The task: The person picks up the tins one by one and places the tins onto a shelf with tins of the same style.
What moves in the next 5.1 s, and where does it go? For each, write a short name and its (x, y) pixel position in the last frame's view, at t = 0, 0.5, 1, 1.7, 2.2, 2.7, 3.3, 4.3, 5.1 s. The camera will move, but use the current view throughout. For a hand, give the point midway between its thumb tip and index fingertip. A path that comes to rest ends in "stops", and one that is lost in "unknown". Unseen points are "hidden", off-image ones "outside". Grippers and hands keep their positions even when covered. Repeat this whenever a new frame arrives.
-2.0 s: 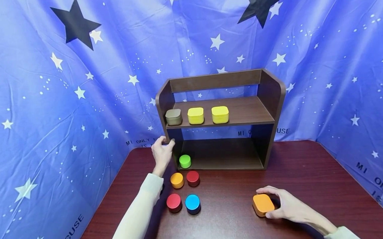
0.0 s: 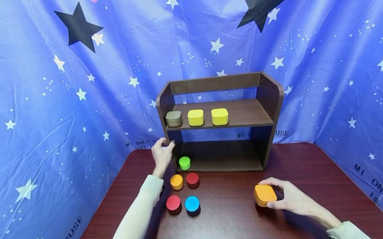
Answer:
orange square tin: (265, 196) (264, 187) (264, 175) (265, 150) (261, 133) (256, 121) (252, 119) (250, 118) (249, 118)
right hand: (266, 196) (265, 188) (265, 176) (267, 151) (261, 132) (258, 120) (254, 117) (251, 114) (257, 116)

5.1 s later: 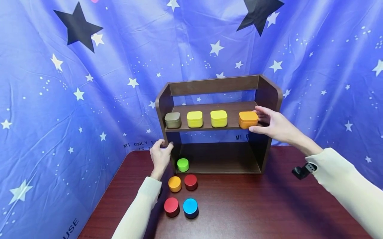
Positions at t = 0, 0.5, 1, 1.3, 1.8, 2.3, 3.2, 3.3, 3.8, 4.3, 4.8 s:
right hand: (256, 118) (262, 127) (263, 144) (256, 152) (241, 167) (224, 183) (206, 200) (204, 201) (198, 204) (194, 206) (191, 208)

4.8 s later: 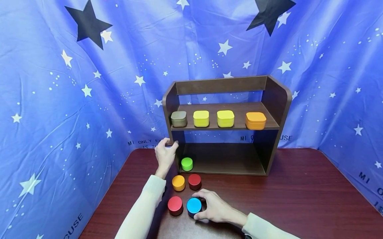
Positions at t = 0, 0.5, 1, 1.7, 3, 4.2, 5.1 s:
blue round tin: (194, 207) (194, 207) (197, 204) (204, 192) (204, 168) (202, 165) (202, 165)
right hand: (196, 208) (195, 209) (198, 205) (205, 193) (206, 169) (204, 166) (207, 164)

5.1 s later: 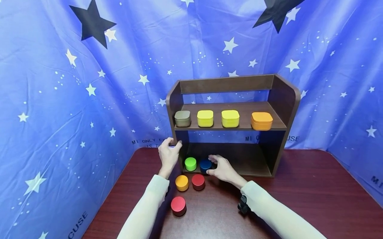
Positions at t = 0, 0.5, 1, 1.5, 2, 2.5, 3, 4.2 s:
right hand: (211, 165) (212, 169) (210, 173) (205, 177) (201, 181) (200, 182) (200, 183) (207, 182)

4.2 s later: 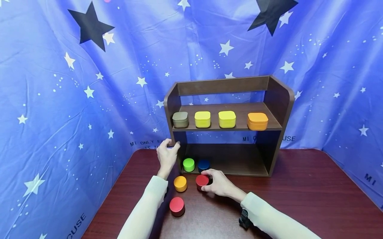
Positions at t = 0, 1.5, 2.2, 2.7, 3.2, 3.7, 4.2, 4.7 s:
dark red round tin: (202, 182) (216, 171) (219, 167) stops
right hand: (205, 182) (218, 171) (221, 167) (221, 167) (221, 167) (221, 166) (224, 163) (217, 169)

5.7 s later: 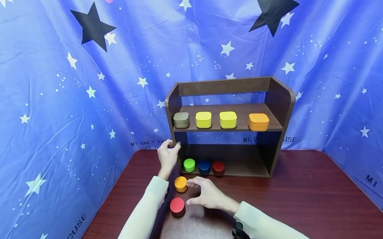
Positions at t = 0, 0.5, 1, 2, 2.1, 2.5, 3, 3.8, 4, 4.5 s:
red round tin: (178, 206) (178, 206) (178, 206) (177, 207) (177, 207) (177, 207) (178, 207) (190, 194) (195, 191) (207, 184)
right hand: (189, 193) (184, 200) (181, 204) (179, 207) (179, 208) (179, 208) (180, 208) (192, 195) (197, 192) (210, 185)

